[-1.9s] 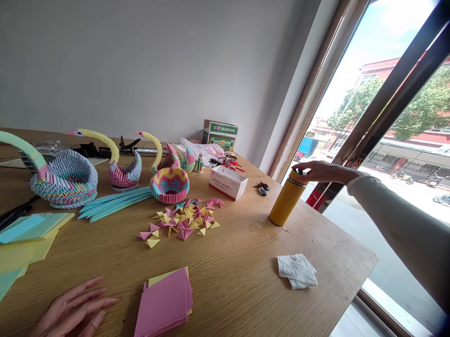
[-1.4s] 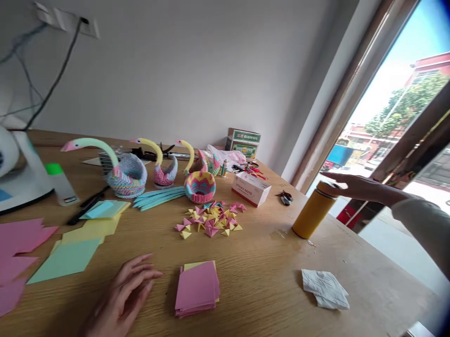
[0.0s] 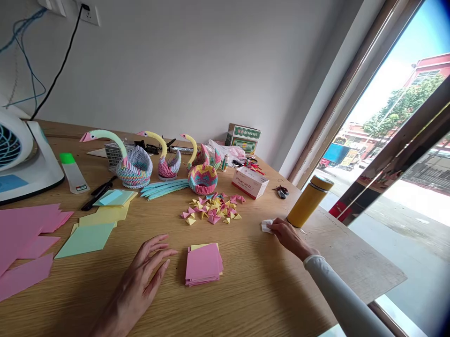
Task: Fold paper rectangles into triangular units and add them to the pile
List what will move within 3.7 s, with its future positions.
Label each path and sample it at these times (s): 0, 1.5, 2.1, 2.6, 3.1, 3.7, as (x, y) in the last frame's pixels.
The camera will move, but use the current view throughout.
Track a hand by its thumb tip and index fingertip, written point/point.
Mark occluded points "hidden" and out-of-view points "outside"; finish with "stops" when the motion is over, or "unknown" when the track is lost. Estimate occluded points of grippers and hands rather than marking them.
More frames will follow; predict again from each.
white tissue: (268, 226) (262, 206) (320, 230) (284, 236) (287, 232) (265, 245)
left hand: (165, 262)/(177, 255) (166, 271)/(179, 262) (169, 271)/(178, 262) (167, 272)/(178, 263) (170, 270)/(182, 265) (166, 272)/(180, 266)
right hand: (273, 227)/(268, 231) (262, 205)/(262, 202) (321, 231)/(315, 230) (294, 241)/(285, 240) (293, 238)/(288, 238) (274, 248)/(268, 249)

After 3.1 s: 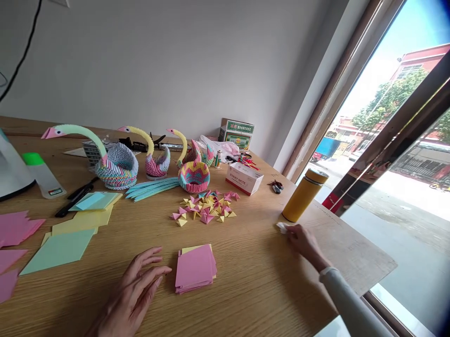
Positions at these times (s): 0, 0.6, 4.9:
white tissue: (282, 227) (260, 243) (308, 237)
right hand: (289, 233)/(283, 234) (269, 246)/(264, 247) unknown

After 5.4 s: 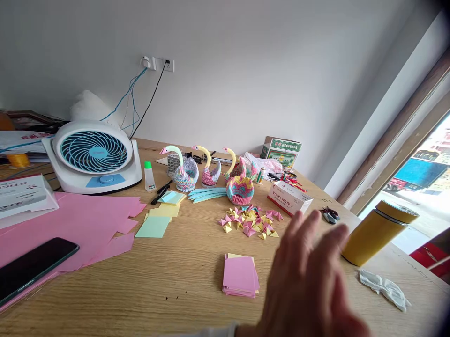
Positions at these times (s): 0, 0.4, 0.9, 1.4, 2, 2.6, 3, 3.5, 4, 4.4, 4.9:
small pink paper sheet: (240, 274) (240, 274) (240, 274) (240, 274) (240, 274) (240, 272) (239, 252) (238, 246) (240, 254) (242, 254) (239, 250)
left hand: (357, 281)/(348, 246) outside/(342, 259) (235, 252)/(240, 231) (242, 304)/(243, 246) (245, 303)/(242, 246) (246, 304)/(238, 242) (236, 251)/(233, 256) (237, 243)/(237, 251) (231, 251)/(237, 251) (238, 251)/(239, 256) (237, 250)/(238, 253)

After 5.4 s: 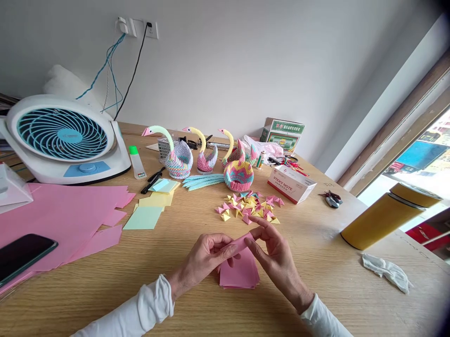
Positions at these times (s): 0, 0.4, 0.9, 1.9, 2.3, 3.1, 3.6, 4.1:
left hand: (240, 245)/(239, 257) (241, 246)/(243, 251) (240, 244)/(241, 253) (239, 246)/(237, 258) (237, 244)/(234, 253) (245, 234)/(244, 237) (245, 236)/(245, 243) (240, 233)/(238, 241)
right hand: (247, 239)/(248, 218) (243, 241)/(246, 219) (242, 242)/(244, 221) (248, 236)/(247, 221) (248, 237)/(245, 226) (247, 232)/(242, 231) (245, 233)/(242, 239) (243, 238)/(241, 247)

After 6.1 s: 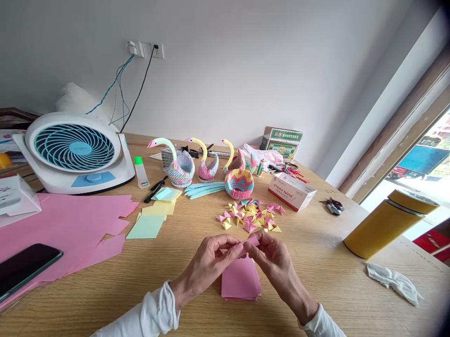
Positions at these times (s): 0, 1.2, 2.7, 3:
small pink paper sheet: (248, 244) (250, 245) (248, 251) (263, 238)
left hand: (244, 248)/(247, 252) (247, 252)/(248, 264) (247, 249)/(246, 266) (239, 241)/(240, 252)
right hand: (245, 243)/(244, 252) (247, 239)/(249, 253) (253, 235)/(255, 248) (273, 223)/(273, 235)

